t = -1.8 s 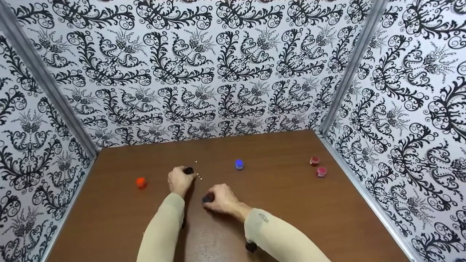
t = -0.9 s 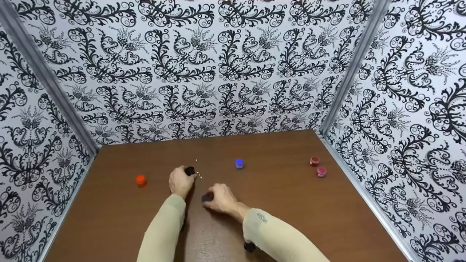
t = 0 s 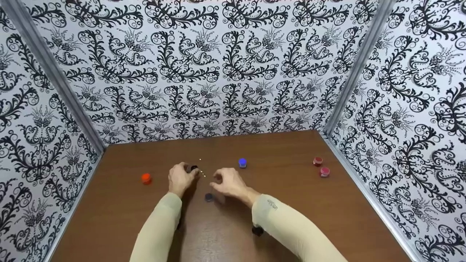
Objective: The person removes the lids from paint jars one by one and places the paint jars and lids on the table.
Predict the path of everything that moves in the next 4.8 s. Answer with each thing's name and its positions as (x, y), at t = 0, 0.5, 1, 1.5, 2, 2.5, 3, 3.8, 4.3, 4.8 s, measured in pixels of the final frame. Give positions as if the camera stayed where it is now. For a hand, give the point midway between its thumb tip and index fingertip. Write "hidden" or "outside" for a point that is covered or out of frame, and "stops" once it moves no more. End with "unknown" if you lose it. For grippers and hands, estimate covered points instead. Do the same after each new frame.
orange paint jar: (146, 180) (146, 180) (146, 180) (146, 180) (147, 179) (148, 179) (149, 178) (149, 178) (151, 177) (158, 174)
orange jar lid: (146, 176) (146, 176) (146, 176) (146, 176) (147, 176) (147, 176) (148, 176) (149, 176) (150, 175) (158, 171)
left hand: (194, 170) (186, 167) (179, 168) (169, 168) (160, 172) (155, 176) (150, 178) (153, 180) (155, 177) (162, 175)
right hand: (214, 183) (212, 178) (209, 176) (207, 175) (206, 177) stops

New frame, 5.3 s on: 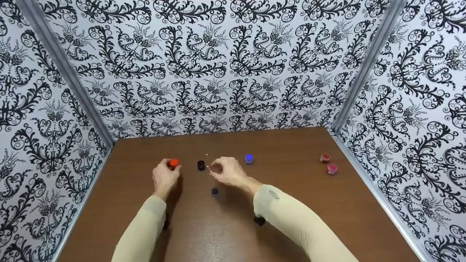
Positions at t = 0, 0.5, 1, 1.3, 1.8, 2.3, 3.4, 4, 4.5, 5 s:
orange paint jar: (173, 165) (183, 163) (194, 162) (200, 162) (211, 162) (217, 165) (222, 167) (225, 168) (230, 167) (230, 169)
orange jar lid: (173, 162) (184, 160) (195, 159) (200, 159) (211, 159) (218, 163) (224, 165) (227, 165) (231, 164) (231, 166)
left hand: (177, 166) (188, 164) (199, 163) (205, 163) (215, 164) (221, 167) (229, 170) (231, 171) (235, 171) (237, 172)
right hand: (212, 173) (215, 170) (214, 167) (214, 164) (216, 162) (217, 167) (223, 167) (228, 167) stops

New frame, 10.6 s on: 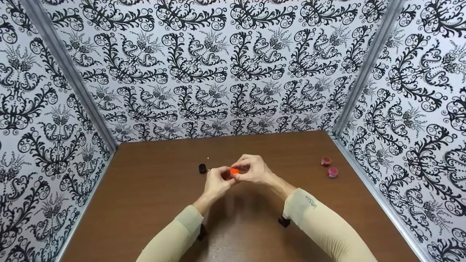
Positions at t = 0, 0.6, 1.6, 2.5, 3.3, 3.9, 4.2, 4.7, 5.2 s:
orange paint jar: (233, 173) (234, 173) (233, 172) (234, 171) (234, 170) (233, 172) (233, 171) (229, 170) (222, 169)
left hand: (239, 178) (239, 178) (239, 176) (238, 176) (239, 174) (238, 176) (238, 176) (236, 174) (227, 172)

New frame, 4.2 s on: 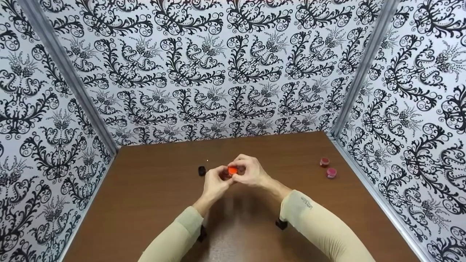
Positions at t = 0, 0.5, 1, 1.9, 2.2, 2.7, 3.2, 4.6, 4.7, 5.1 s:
orange paint jar: (232, 172) (228, 172) (221, 170) (201, 167) (194, 167) (186, 169) (183, 174) stops
orange jar lid: (232, 170) (230, 167) (227, 171) (216, 182) (213, 186) (208, 192) (206, 197) stops
left hand: (237, 177) (235, 176) (226, 173) (206, 170) (198, 170) (190, 173) (188, 177) (187, 177) (187, 175) (191, 169)
right hand: (232, 173) (231, 169) (227, 174) (217, 185) (214, 190) (210, 196) (207, 201) (204, 198) (205, 195) (212, 185)

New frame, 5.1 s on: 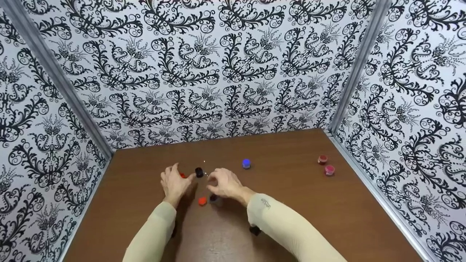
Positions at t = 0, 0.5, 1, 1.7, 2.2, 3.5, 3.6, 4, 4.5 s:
left hand: (187, 171) (198, 169) (215, 170) (235, 177) (241, 179) (242, 178) (242, 178) (242, 178) (242, 173)
right hand: (209, 187) (224, 179) (242, 172) (253, 170) (250, 166) (247, 166) (247, 166) (248, 167) (249, 170)

